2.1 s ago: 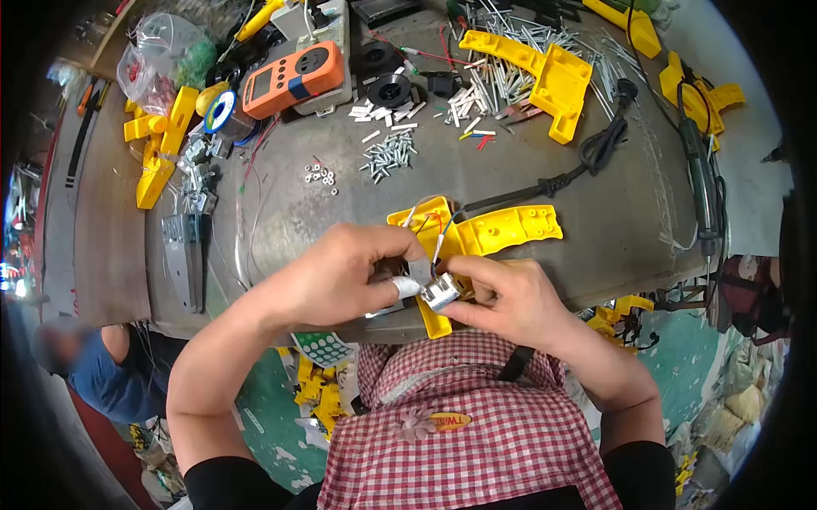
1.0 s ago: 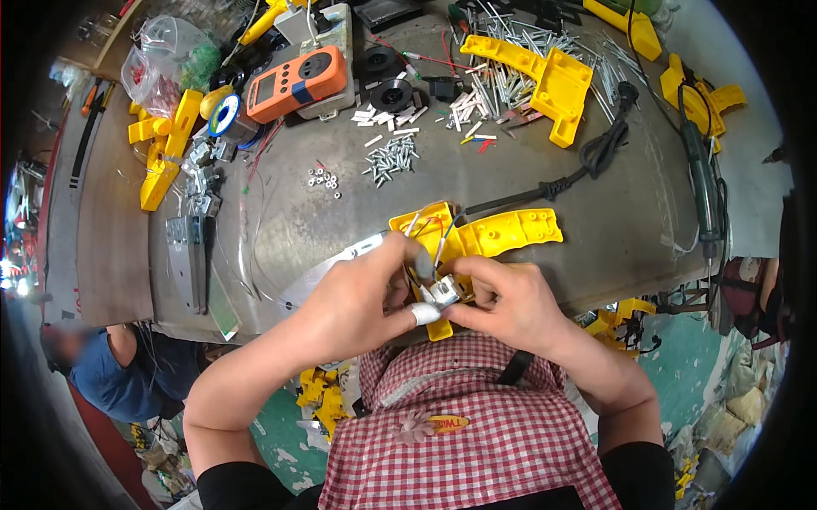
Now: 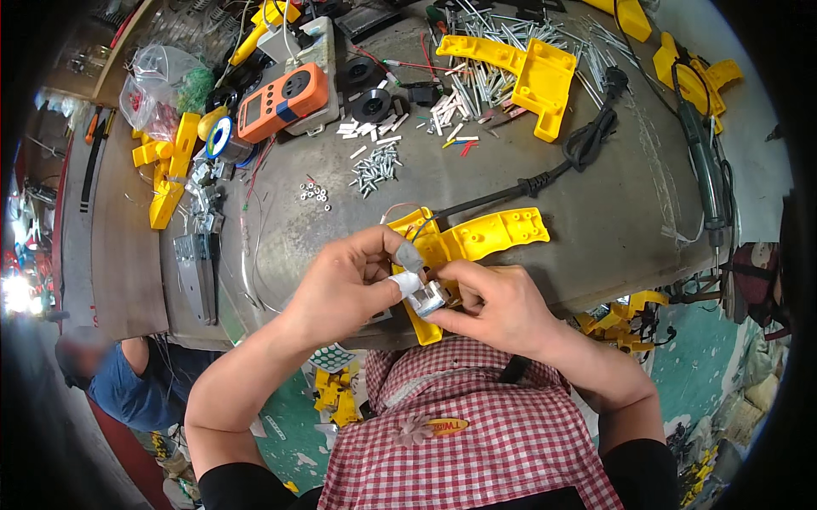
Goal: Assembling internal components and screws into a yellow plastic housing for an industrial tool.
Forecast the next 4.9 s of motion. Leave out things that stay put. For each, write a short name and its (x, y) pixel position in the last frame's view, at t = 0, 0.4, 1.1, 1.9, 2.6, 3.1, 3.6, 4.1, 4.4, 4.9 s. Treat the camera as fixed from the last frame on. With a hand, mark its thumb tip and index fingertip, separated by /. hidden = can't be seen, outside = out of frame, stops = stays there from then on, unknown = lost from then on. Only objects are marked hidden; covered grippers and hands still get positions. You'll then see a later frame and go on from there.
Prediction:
small metal and white thermostat: (428, 298) (427, 299) (428, 292) (472, 302) (463, 279) (448, 291) (441, 292) (438, 278) (439, 271) (447, 279)
left hand: (417, 283)/(418, 262) (403, 285)/(405, 266) (412, 290)/(414, 264) (421, 328)/(423, 261) (426, 324)/(421, 260) (430, 301)/(427, 263) (426, 313)/(430, 287) (431, 303)/(421, 260) (439, 301)/(415, 250) (409, 305)/(385, 228)
right hand: (432, 319)/(442, 282) (432, 318)/(444, 283) (434, 318)/(451, 282) (449, 335)/(466, 290) (463, 289)/(450, 257) (468, 287)/(455, 265) (431, 227)/(413, 224) (468, 254)/(431, 235) (456, 291)/(424, 234) (457, 293)/(431, 263)

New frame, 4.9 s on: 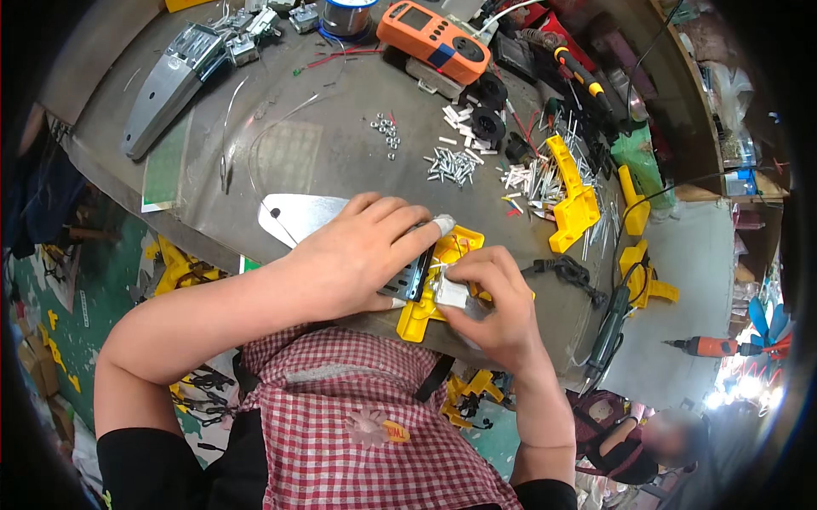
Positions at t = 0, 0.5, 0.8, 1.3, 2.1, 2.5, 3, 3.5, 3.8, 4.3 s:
yellow tool housing with metal plate: (425, 270) (421, 285) (423, 285) (429, 281) (465, 262) (434, 286) (430, 278) stops
small metal and white thermostat: (453, 295) (444, 283) (443, 285) (446, 276) hidden hidden hidden hidden hidden hidden
dark green electric screwdriver: (608, 331) (608, 331) (608, 331) (608, 331) (615, 325) (658, 276) (639, 208) (650, 258) (638, 280) (640, 276)
left hand: (384, 292)/(441, 221) (387, 307)/(448, 227) (388, 310)/(444, 215) (384, 307)/(437, 195) (418, 293)/(467, 268) (446, 289)/(432, 263) (445, 264)/(431, 252) stops
right hand: (447, 309)/(454, 274) (441, 303)/(453, 281) (437, 306)/(452, 286) (454, 326)/(461, 284) (603, 332)/(621, 325) (672, 260)/(676, 238) (626, 178)/(649, 175) (676, 258)/(678, 210) (672, 298)/(667, 212) (658, 290)/(664, 206)

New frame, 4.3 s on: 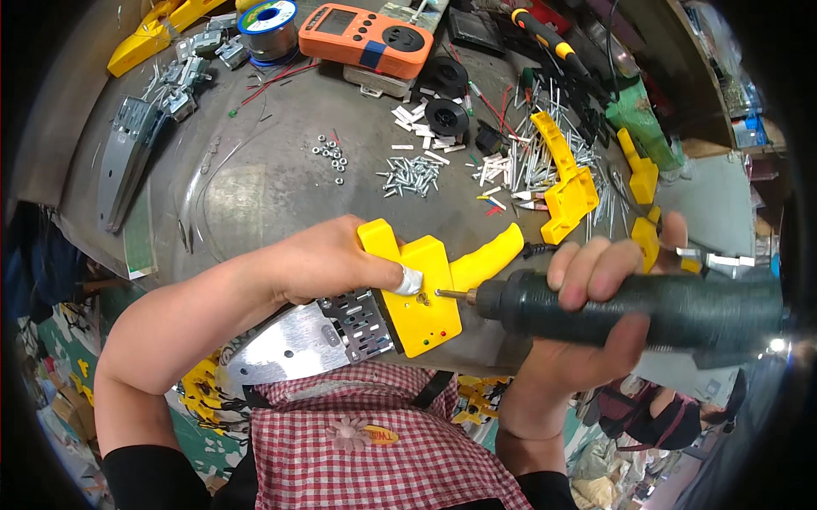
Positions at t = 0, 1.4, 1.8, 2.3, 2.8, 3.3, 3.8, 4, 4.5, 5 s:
yellow tool housing with metal plate: (406, 300) (407, 301) (409, 296) (411, 296) (409, 294) (417, 291) (489, 325) (493, 328) (405, 287) (411, 290)
dark green electric screwdriver: (632, 309) (638, 190) (621, 308) (605, 307) (601, 371) (591, 407) (639, 422) (627, 438) (644, 308) (643, 317)
black power cord: (539, 249) (539, 249) (539, 249) (539, 249) (539, 249) (539, 249) (539, 249) (539, 249) (539, 249) (568, 267)
left hand: (414, 283)/(408, 271) (417, 284)/(407, 268) (418, 277)/(411, 260) (418, 277)/(416, 255) (428, 278)/(417, 262) (433, 270)/(421, 261) (513, 318)/(479, 296) (511, 320)/(479, 295) (386, 354)/(426, 326) (445, 349)/(484, 309)
right hand: (653, 332)/(669, 198) (612, 160)/(649, 146) (678, 337)/(679, 211) (643, 335)/(649, 205) (584, 447)/(678, 284) (528, 479)/(657, 323) (635, 486)/(706, 397) (599, 506)/(691, 441) (628, 314)/(652, 307) (537, 270)/(542, 246)

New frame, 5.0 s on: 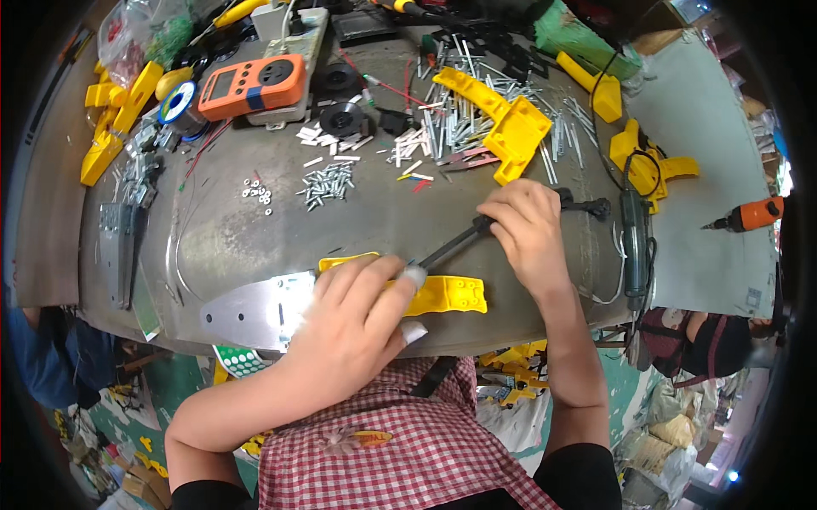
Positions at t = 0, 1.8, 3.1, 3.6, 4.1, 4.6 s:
yellow housing cover with handle: (511, 127) (511, 127) (511, 127) (541, 143) (559, 228) (550, 326)
black power cord: (511, 214) (543, 270) stops
left hand: (406, 334)/(417, 285) (393, 350)/(412, 315) (384, 355)/(410, 306) (396, 344)/(409, 311) (385, 350)/(410, 309) (389, 352)/(409, 307)
right hand: (496, 227)/(488, 202) (432, 300)/(426, 289) (457, 204)/(446, 183) (596, 149)/(610, 117) (538, 234)/(535, 196) (488, 320)/(486, 279)

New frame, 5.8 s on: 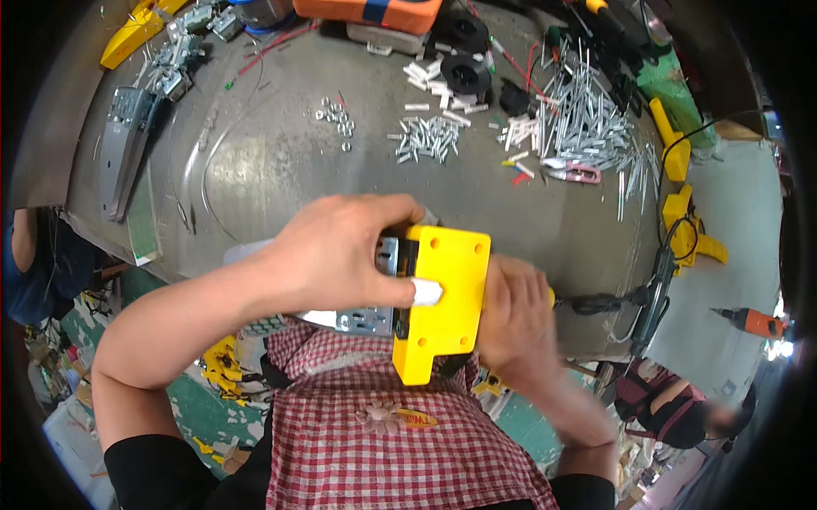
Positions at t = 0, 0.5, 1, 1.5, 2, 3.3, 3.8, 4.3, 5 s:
yellow tool housing with metal plate: (393, 283) (384, 270) (401, 251) (390, 272) (390, 272) (387, 237) (390, 253) stops
yellow housing cover with handle: (447, 293) (441, 276) (459, 272) (454, 266) (454, 266) (461, 264) (455, 260) stops
left hand: (420, 300)/(412, 230) (423, 278)/(413, 211) (432, 278)/(424, 204) (393, 175)/(408, 159) (410, 205)/(422, 171) (413, 301)/(450, 254) (412, 355)/(461, 324) (401, 316)/(437, 299) (382, 188)/(396, 174)
right hand: (488, 298)/(497, 250) (492, 277)/(500, 257) (524, 151)/(526, 143) (462, 155)/(456, 143) (495, 221)/(492, 205) (429, 143)/(427, 139) (492, 323)/(492, 311) (499, 233)/(498, 218) (496, 161)/(493, 145)

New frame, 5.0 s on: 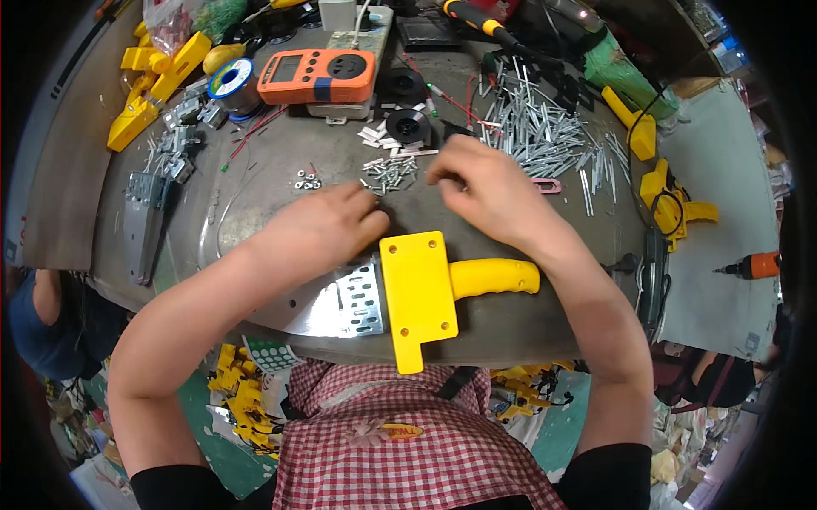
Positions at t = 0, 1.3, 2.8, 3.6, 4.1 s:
yellow tool housing with metal plate: (366, 298) (369, 269) (375, 304) (379, 321) (404, 308)
yellow housing cover with handle: (424, 286) (436, 278) (433, 291) (431, 301) (438, 293)
long silver screw: hidden hidden (490, 330) (456, 314) hidden
left hand: (357, 236)/(367, 222) (491, 291)/(526, 246) (457, 233)/(488, 200) (449, 247)/(470, 235) (458, 296)/(475, 244)
right hand: (448, 193)/(443, 180) (536, 173)/(533, 164) (508, 334)/(509, 323) (486, 328)/(486, 314) (539, 284)/(538, 262)

